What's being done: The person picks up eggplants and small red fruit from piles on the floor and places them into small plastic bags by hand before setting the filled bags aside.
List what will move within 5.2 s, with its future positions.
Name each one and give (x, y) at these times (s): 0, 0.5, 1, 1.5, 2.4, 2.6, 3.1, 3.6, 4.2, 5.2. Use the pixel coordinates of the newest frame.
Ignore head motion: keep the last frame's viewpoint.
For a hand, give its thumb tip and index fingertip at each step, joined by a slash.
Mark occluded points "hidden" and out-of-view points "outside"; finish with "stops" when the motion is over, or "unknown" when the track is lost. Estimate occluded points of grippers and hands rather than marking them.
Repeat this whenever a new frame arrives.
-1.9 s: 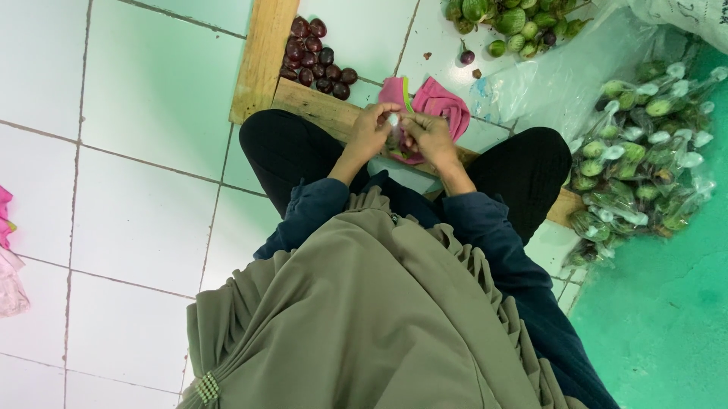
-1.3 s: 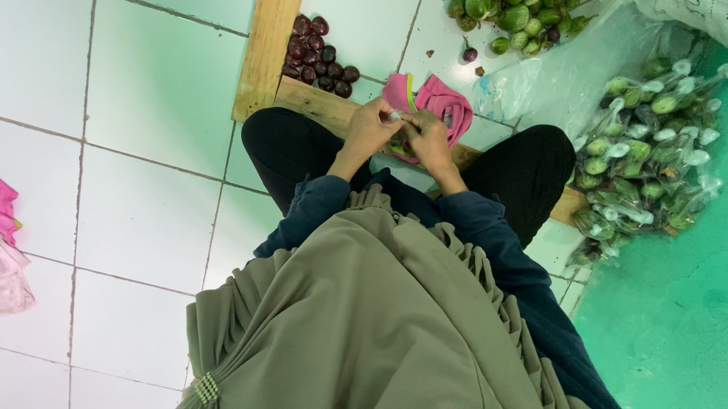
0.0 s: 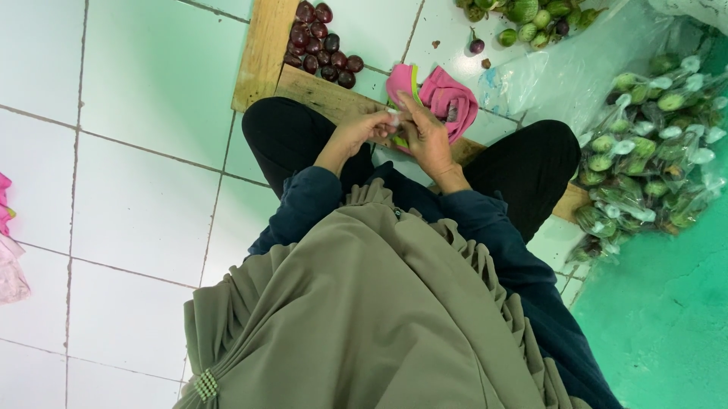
knotted plastic bag of eggplants: (396, 131) (392, 133) (393, 131) (401, 134) outside outside outside outside stops
pink cloth with green trim: (441, 100) (441, 100) (441, 100) (441, 100) (441, 100) (441, 100) (441, 100) (431, 114) (435, 109) (443, 112)
small dark red fruit: (354, 64) (354, 64) (354, 64) (354, 64) (354, 64) (354, 64) (354, 64) (354, 64) hidden (446, 110)
left hand: (398, 119)/(398, 120) (388, 124)/(392, 118) (386, 122)/(395, 111) (396, 119)/(399, 111) outside outside (591, 147)/(590, 142) (383, 113)/(388, 105) (366, 75)/(367, 71) (450, 117)/(448, 94)
right hand: (401, 119)/(398, 93) (396, 123)/(395, 90) (393, 115)/(398, 111) (400, 119)/(401, 113) outside outside (696, 186)/(720, 191) (444, 113)/(451, 92) (409, 140)/(415, 118) (456, 87)/(456, 98)

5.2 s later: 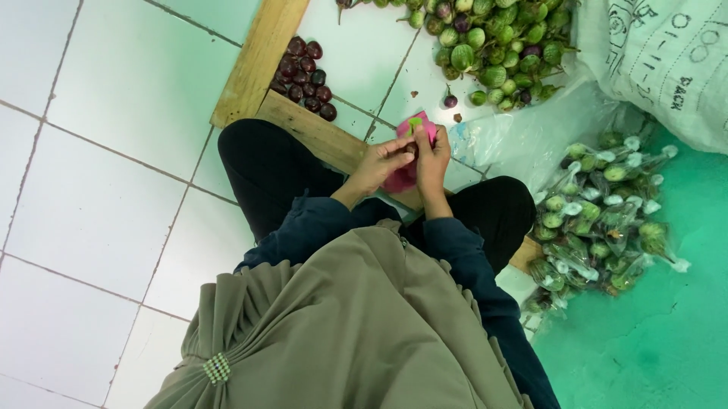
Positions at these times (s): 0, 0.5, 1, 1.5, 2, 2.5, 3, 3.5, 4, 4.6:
small dark red fruit: (409, 148) (414, 146) (419, 145) (425, 143) (418, 141) (418, 139) (414, 139) (409, 141) (413, 136) hidden
left hand: (412, 155)/(413, 134) (414, 138)/(415, 120) (418, 145)/(422, 126) (425, 148)/(429, 127) (419, 146)/(421, 127) (420, 144)/(423, 128) (418, 141)/(417, 125) (422, 150)/(416, 130) (413, 141)/(412, 127) (412, 144)/(417, 125)
right hand: (419, 128)/(419, 138) (418, 134)/(419, 139) (431, 132)/(430, 143) (439, 126)/(437, 140) (431, 128)/(428, 140) (434, 128)/(432, 143) (429, 129)/(426, 144) (428, 124)/(426, 139) (425, 132)/(424, 125) (418, 133)/(413, 140)

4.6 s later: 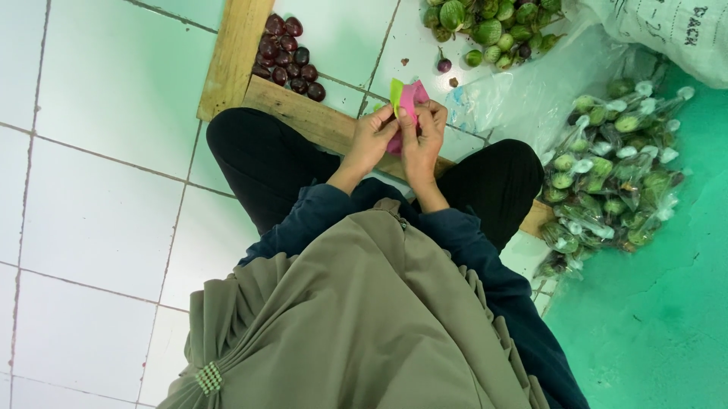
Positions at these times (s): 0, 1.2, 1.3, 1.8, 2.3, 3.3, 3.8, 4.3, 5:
pink cloth with green trim: (405, 111) (416, 121) (413, 120) (419, 125) (431, 132) stops
small dark red fruit: hidden (410, 112) (413, 114) (427, 124) (441, 133) (536, 129) hidden hidden (510, 125)
small clear plastic bag: hidden hidden hidden hidden hidden (583, 121) (583, 121) (608, 130) (488, 99)
left hand: (404, 118)/(407, 98) (411, 115)/(413, 103) (406, 112)/(409, 104) (409, 115)/(411, 114) (450, 137)/(445, 122) (530, 136)/(550, 115) (572, 120)/(585, 127) (584, 112)/(584, 116) (431, 93)/(427, 92)
right hand: (408, 107)/(405, 114) (428, 109)/(424, 117) (417, 113)/(421, 119) (416, 128)/(429, 132) (464, 120)/(455, 133) (543, 126)/(540, 115) (553, 138)/(557, 129) (542, 138)/(546, 127) (516, 121)/(516, 109)

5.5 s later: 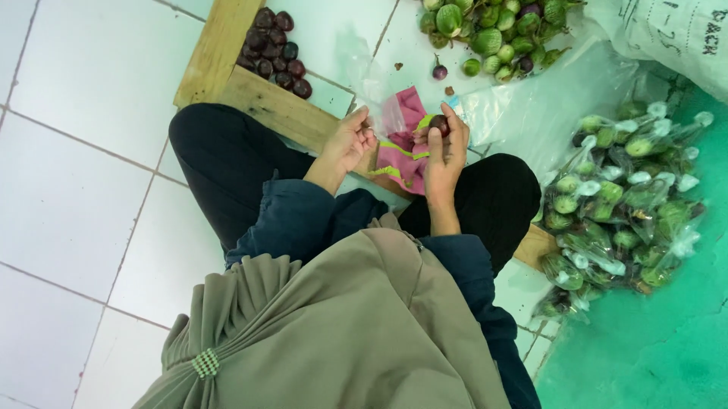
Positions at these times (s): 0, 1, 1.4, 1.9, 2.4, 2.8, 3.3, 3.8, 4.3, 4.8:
pink cloth with green trim: (404, 148) (404, 148) (404, 148) (404, 148) (404, 148) (404, 148) (404, 148) (423, 146) (417, 157) (422, 152)
small dark red fruit: (439, 125) (442, 135) (441, 131) (429, 134) (412, 129) (394, 108) (370, 103) (346, 98) (344, 93) (344, 93)
small clear plastic bag: (373, 91) (389, 113) (391, 118) (391, 126) (388, 125) (382, 112) (398, 82) (343, 65) (330, 36) (330, 36)
left hand: (367, 112)/(365, 115) (383, 111)/(381, 124) (395, 121)/(393, 133) (402, 140)/(399, 149) (399, 149)/(397, 153) (368, 117)/(343, 98) (353, 53)/(359, 55) (324, 29)/(330, 25) (317, 15)/outside (442, 19)/outside
right hand: (436, 131)/(447, 107) (425, 143)/(445, 127) (428, 138)/(442, 124) (413, 141)/(426, 126) (400, 138)/(399, 127) (381, 99)/(372, 83) (416, 80)/(417, 65) (393, 135)/(388, 117) (420, 128)/(419, 120) (438, 137)/(440, 116)

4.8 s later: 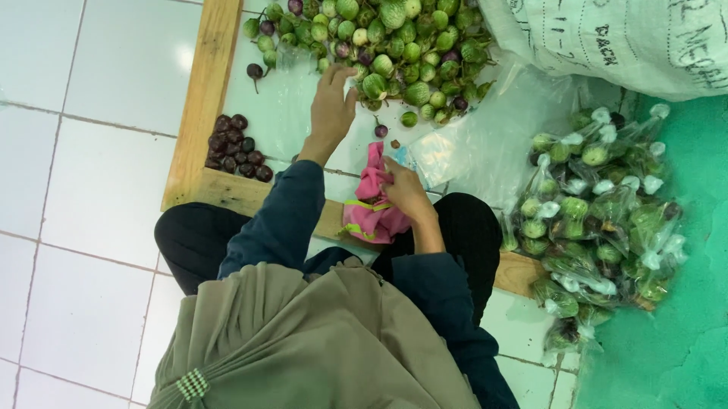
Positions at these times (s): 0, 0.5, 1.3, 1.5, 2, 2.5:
small green eggplant: hidden hidden (360, 51) (352, 77) (358, 85) (374, 119)
left hand: (351, 88)/(353, 71) (390, 99)/(378, 76) (357, 47)/(364, 42) (354, 77)/(354, 75) (368, 87)/(351, 82) (391, 126)/(383, 121)
right hand: (382, 187)/(380, 167) (371, 195)/(365, 196) (367, 188)/(366, 196) (365, 189)/(369, 195) (366, 192)/(360, 190) (358, 197)/(359, 197)

